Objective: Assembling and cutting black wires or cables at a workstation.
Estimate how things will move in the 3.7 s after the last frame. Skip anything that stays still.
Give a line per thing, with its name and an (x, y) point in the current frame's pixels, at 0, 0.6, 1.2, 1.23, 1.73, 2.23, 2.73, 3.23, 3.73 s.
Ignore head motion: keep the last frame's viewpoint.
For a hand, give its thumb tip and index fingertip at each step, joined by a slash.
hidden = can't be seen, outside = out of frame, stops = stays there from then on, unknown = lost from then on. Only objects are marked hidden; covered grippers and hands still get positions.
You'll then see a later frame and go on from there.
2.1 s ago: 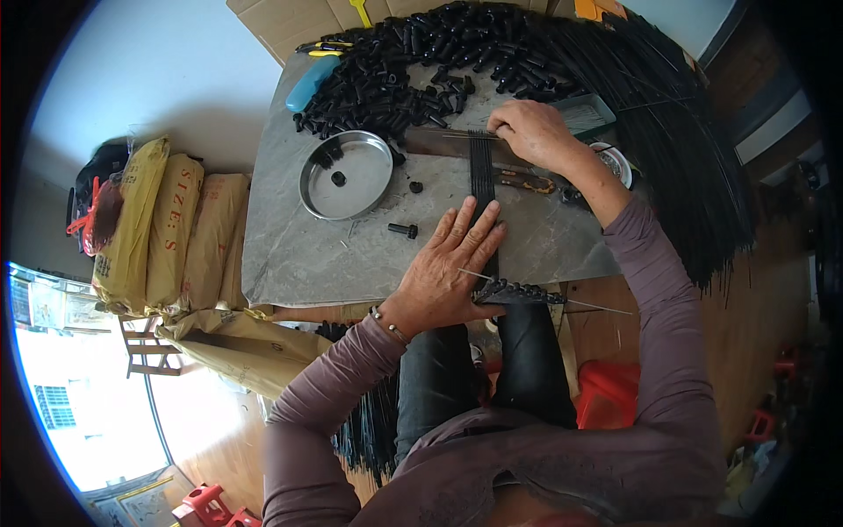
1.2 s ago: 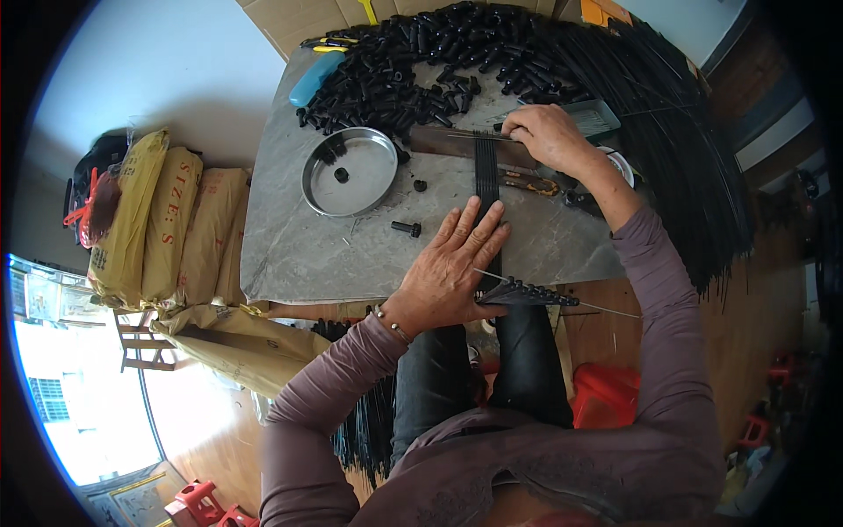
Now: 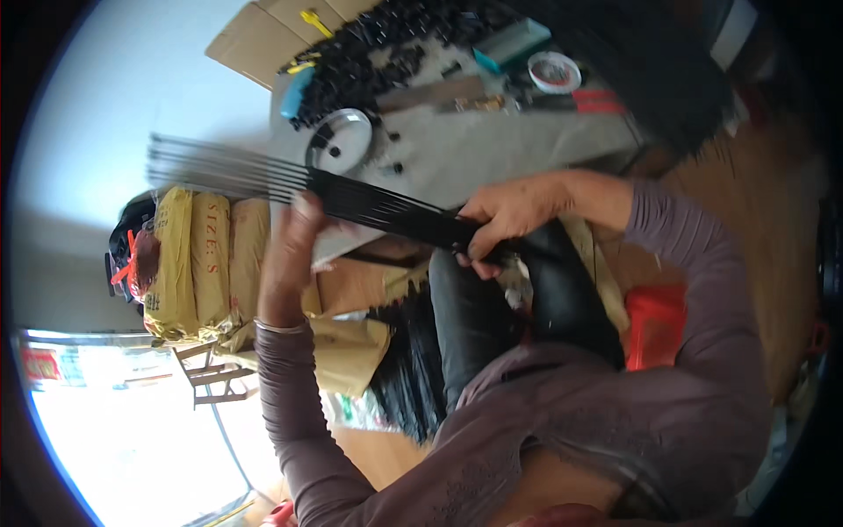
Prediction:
bundle of black ribs threaded with wire: (345, 198) (476, 369) (495, 186) (495, 198) (506, 247) (528, 287) (532, 304) (533, 311) (529, 286)
left hand: (333, 212)/(354, 210) (518, 328)/(521, 334) (522, 228)/(533, 230) (519, 240)/(529, 239) (519, 250)/(530, 242) (544, 264)/(529, 253) (525, 243)/(524, 216) (535, 263)/(545, 239) (483, 245)/(500, 196)
right hand: (472, 264)/(466, 270) (514, 321)/(500, 305) (509, 308)/(509, 302) (510, 315)/(511, 310) (537, 347)/(531, 346) (668, 249)/(563, 260) (552, 217)/(556, 215) (563, 306)/(542, 295) (516, 286)/(498, 286)

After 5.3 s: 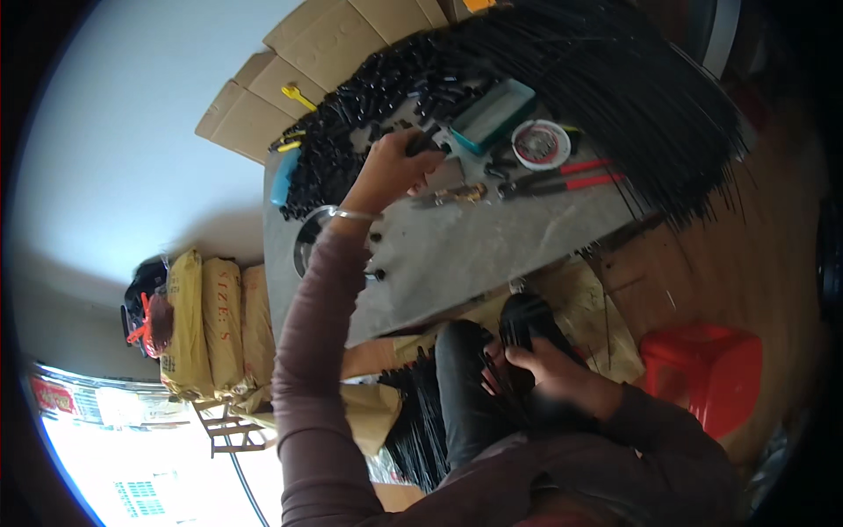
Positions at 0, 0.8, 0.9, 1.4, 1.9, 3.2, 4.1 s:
bundle of black ribs threaded with wire: (522, 369) (506, 420) (508, 418) (508, 419) (508, 415) (508, 417) (503, 411)
black plastic tubular cap: (421, 142) (434, 349) (430, 343) (436, 330) (440, 329) (435, 332) (408, 347)
left hand: (434, 164)/(429, 160) (452, 349)/(461, 338) (449, 344)/(459, 330) (460, 335)/(465, 319) (468, 334)/(469, 318) (469, 336)/(468, 329) (439, 345)/(446, 325)
right hand: (507, 359)/(492, 361) (492, 383)/(477, 380) (495, 380)/(480, 377) (491, 380)/(477, 372) (492, 377)/(478, 366) (494, 376)/(476, 364) (487, 381)/(485, 378)

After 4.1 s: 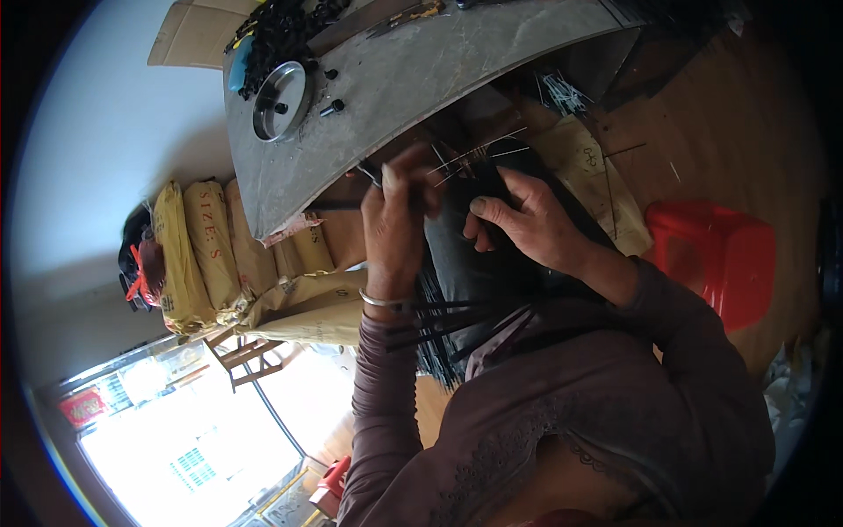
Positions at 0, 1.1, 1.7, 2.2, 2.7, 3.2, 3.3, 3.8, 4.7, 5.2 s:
bundle of black ribs threaded with wire: (501, 244) (484, 256) (492, 263) (501, 248) (494, 261) (489, 256) (489, 255) (485, 255) (495, 247) (497, 249)
black plastic tubular cap: (375, 175) (399, 197) (400, 204) (365, 186) (418, 129) (416, 132) (414, 132) (410, 142) (422, 144) (422, 146)
left hand: (410, 163)/(419, 149) (435, 196)/(430, 174) (436, 204)/(430, 185) (361, 180)/(405, 162) (412, 134)/(440, 121) (409, 143)/(429, 115) (407, 144)/(430, 116) (397, 156)/(420, 121) (447, 184)/(439, 160) (446, 188)/(440, 160)
right hand: (475, 203)/(473, 204) (458, 226)/(460, 223) (463, 225)/(470, 230) (457, 212)/(449, 177) (459, 202)/(452, 183) unknown

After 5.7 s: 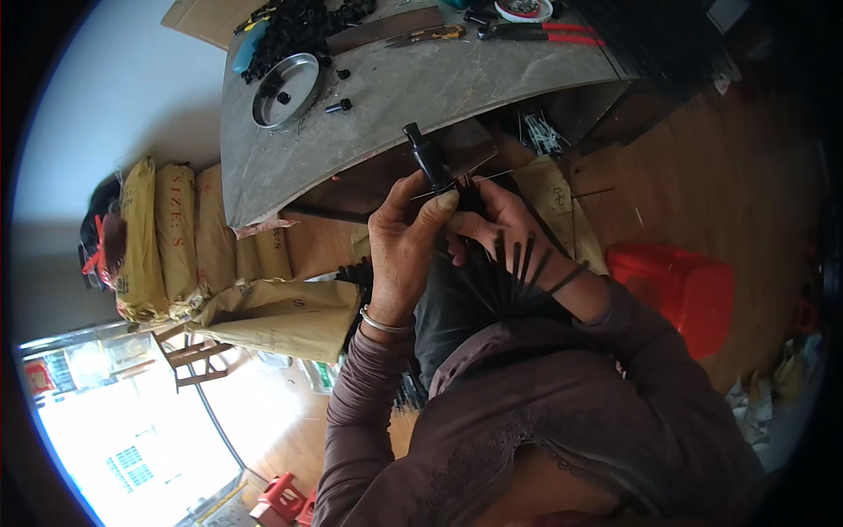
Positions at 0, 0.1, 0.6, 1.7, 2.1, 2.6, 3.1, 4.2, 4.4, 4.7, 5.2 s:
bundle of black ribs threaded with wire: (491, 263) (489, 264) (499, 263) (484, 271) (486, 270) (491, 271) (497, 272) (470, 239) (438, 210) (420, 219) (424, 230)
black plastic tubular cap: (425, 155) (425, 158) (433, 157) (427, 153) (426, 154) (429, 158) (428, 162) (440, 138) (430, 135) (418, 143) (421, 147)
left hand: (450, 198)/(444, 173) (451, 198)/(443, 172) (459, 204)/(457, 179) (443, 199)/(439, 170) (449, 199)/(439, 175) (453, 207)/(442, 184) (452, 218)/(443, 187) (456, 220)/(413, 167) (462, 194)/(420, 158) (443, 186)/(425, 166) (450, 202)/(432, 176)
right hand: (451, 217)/(444, 192) (452, 222)/(447, 196) (462, 225)/(454, 222) (457, 229)/(457, 213) (458, 234)/(466, 211) (461, 240)/(461, 225) (463, 238)/(455, 234) (462, 204)/(444, 185) (454, 201)/(441, 174) (439, 201)/(438, 169) (454, 217)/(459, 216)

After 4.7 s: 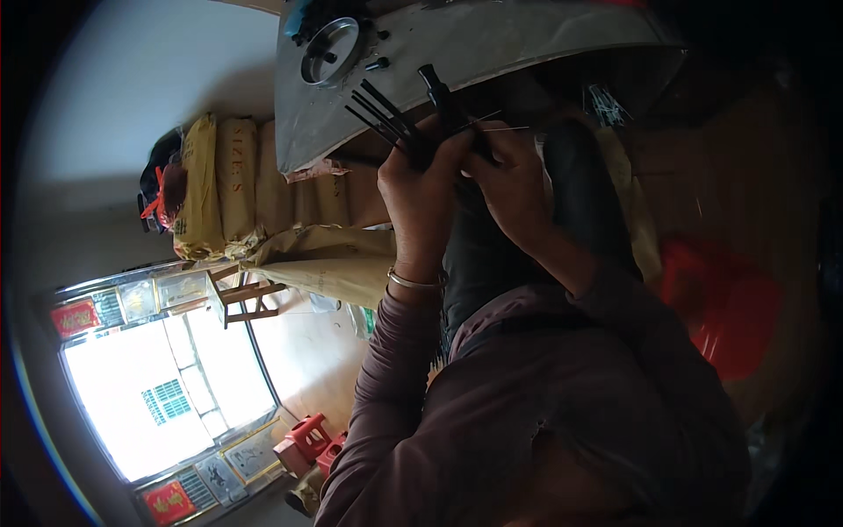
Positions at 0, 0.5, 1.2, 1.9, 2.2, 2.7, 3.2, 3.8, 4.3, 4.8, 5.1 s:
bundle of black ribs threaded with wire: (441, 169) (443, 178) (446, 184) (450, 170) (469, 173) (474, 168) (475, 172) (471, 196) (460, 196) (464, 191) (470, 187)
black plastic tubular cap: (440, 96) (442, 101) (434, 104) (449, 97) (461, 95) (468, 87) (469, 88) (449, 110) (436, 109) (444, 103) (457, 96)
left hand: (461, 137)/(447, 118) (466, 152)/(451, 127) (457, 152)/(440, 129) (466, 140)/(458, 116) (474, 138)/(473, 117) (479, 133)/(475, 113) (482, 134)/(480, 117) (470, 157)/(464, 134) (440, 148)/(460, 127) (440, 135)/(476, 127) (441, 123)/(488, 121)
right hand: (462, 152)/(463, 123) (476, 169)/(484, 169) (463, 171)/(475, 177) (476, 160)/(481, 164) (485, 159)/(493, 171) (487, 153)/(508, 166) (486, 161)/(505, 165) (475, 174)/(490, 169) (461, 176)/(473, 144) (470, 171)/(474, 144) (479, 172)/(484, 140)

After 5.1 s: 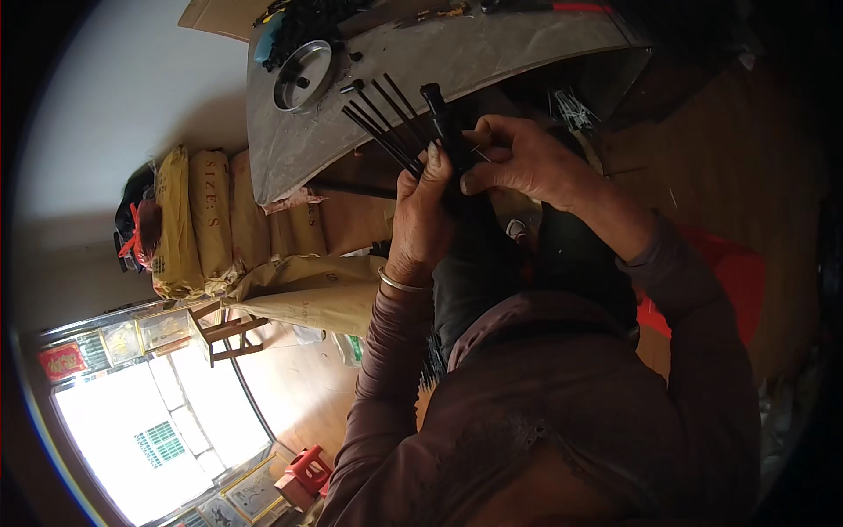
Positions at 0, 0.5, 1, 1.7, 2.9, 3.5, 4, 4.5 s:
bundle of black ribs threaded with wire: (458, 204) (447, 197) (452, 206) (464, 215) (445, 201) (446, 215) (458, 222) (458, 226)
black plastic tubular cap: (440, 113) (414, 110) (416, 115) (425, 115) (398, 125) (398, 128) (412, 124) (417, 125)
red-handled cutting pliers: (549, 7) (549, 7) (549, 7) (549, 7) (538, 6) (563, 31) (541, 232) (545, 238)
left hand: (428, 142)/(472, 137) (405, 135)/(450, 132) (411, 140)/(452, 136) (419, 144)/(463, 138) (401, 143)/(442, 154) (393, 155)/(440, 158) (406, 157)/(457, 157) (407, 159)/(462, 157)
right hand: (466, 188)/(468, 156) (448, 167)/(451, 127) (454, 152)/(466, 150) (476, 152)/(478, 158) (558, 16)/(570, 6) (552, 36)/(555, 47) (553, 226)/(550, 229) (559, 226)/(553, 235)

